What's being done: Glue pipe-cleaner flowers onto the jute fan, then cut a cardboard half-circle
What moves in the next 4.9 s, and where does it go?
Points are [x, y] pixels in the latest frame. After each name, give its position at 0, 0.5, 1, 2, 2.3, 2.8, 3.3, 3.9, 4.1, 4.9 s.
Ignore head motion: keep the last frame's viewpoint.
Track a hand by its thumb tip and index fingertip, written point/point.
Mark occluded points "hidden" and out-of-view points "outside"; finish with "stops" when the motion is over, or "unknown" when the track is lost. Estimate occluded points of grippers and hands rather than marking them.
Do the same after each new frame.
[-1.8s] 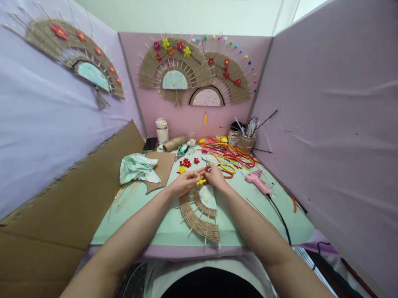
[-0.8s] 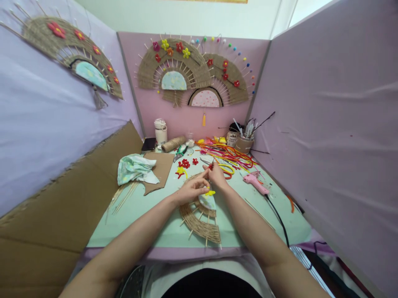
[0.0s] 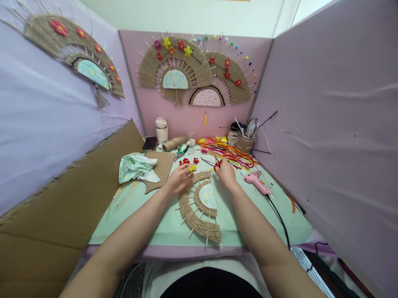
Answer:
red-handled scissors: [214, 164] [211, 164] [219, 171] stops
yellow pipe-cleaner flower: [193, 168] [186, 163] [189, 167] [190, 168] [190, 167] [196, 165] [193, 165] [192, 165] [191, 160] [187, 164]
left hand: [192, 167]/[191, 166] [184, 165]/[183, 163] [191, 170]/[189, 165] [192, 171]/[189, 167] [191, 170]/[188, 166] [178, 162]/[177, 160] [174, 162]/[173, 160] [180, 165]/[178, 163] [182, 164]/[180, 162] [188, 166]/[186, 165]
right hand: [218, 166]/[219, 161] [213, 164]/[210, 164] [193, 171]/[190, 170] [193, 172]/[190, 174] [194, 170]/[195, 170] [199, 164]/[198, 167] [195, 164]/[195, 166] [194, 164]/[194, 165] [192, 162]/[193, 164] [191, 165]/[192, 167]

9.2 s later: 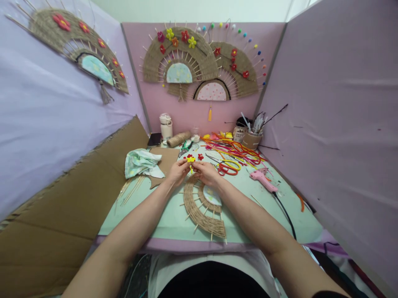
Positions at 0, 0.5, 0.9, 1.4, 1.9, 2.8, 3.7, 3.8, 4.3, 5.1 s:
right hand: [191, 163]/[193, 165] [193, 166]/[196, 166] [195, 168]/[201, 167] [194, 165]/[199, 166] [194, 164]/[192, 163] [195, 160]/[195, 163] [192, 162]/[194, 164] stops

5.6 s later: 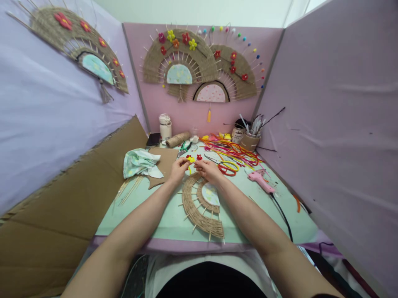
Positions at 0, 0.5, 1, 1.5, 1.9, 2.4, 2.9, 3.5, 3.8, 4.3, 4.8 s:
left hand: [191, 162]/[190, 161] [184, 160]/[185, 159] [183, 163]/[184, 161] [191, 166]/[192, 167] [183, 159]/[185, 158] [173, 154]/[173, 154] [173, 155]/[174, 155] [176, 155]/[178, 155] [176, 156]/[178, 156] [179, 156]/[180, 157] [184, 158]/[183, 159]
right hand: [194, 161]/[195, 163] [199, 159]/[199, 163] [205, 155]/[204, 157] [230, 154]/[225, 154] [250, 144]/[244, 147] [243, 148]/[241, 147] [236, 150]/[235, 147] [225, 144]/[224, 145] [223, 151]/[223, 151] [229, 141]/[228, 141] [241, 129]/[238, 128]

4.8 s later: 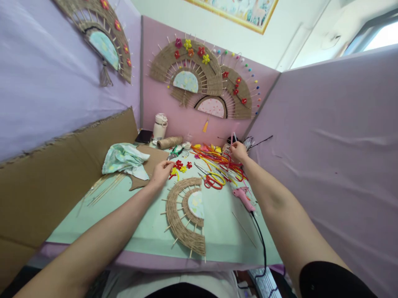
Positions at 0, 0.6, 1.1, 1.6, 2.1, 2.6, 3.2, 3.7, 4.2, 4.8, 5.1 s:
pink pipe cleaner: [233, 141] [209, 155] [209, 148] [198, 150] [204, 162] [207, 135] [203, 158] [204, 158] [204, 155] [202, 167] [202, 168]
left hand: [176, 163]/[175, 164] [206, 152]/[202, 155] [201, 145]/[202, 145] [180, 157]/[180, 155] [183, 171]/[184, 169] [178, 160]/[177, 159] [182, 170]/[181, 168] [181, 169]/[180, 167] [177, 166]/[175, 164] [176, 170]/[177, 168] [174, 172]/[176, 169]
right hand: [234, 146]/[231, 145] [217, 163]/[214, 164] [223, 165]/[222, 166] [214, 155]/[210, 155] [221, 160]/[219, 159] [217, 163]/[217, 160] [224, 161]/[224, 159] [227, 165]/[231, 159] [228, 161]/[231, 159] [234, 159]/[232, 162] [232, 160]/[231, 165]

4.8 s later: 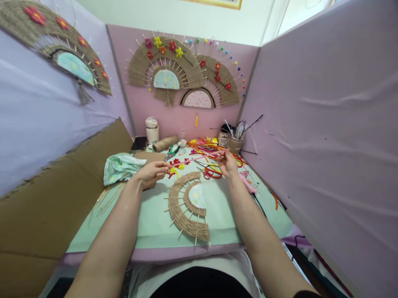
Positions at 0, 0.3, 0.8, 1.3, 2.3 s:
pink pipe cleaner: [195, 161] [194, 162] [202, 152] hidden hidden
undecorated jute fan: [187, 205] [187, 205] [187, 205] [187, 210] [187, 197]
left hand: [170, 169]/[171, 167] [167, 171]/[170, 168] [170, 163]/[170, 163] [177, 180]/[174, 179] [174, 188]/[174, 184]
right hand: [225, 147]/[224, 150] [223, 148]/[223, 154] [215, 153]/[217, 158] [189, 174]/[189, 174] [211, 180]/[215, 189]

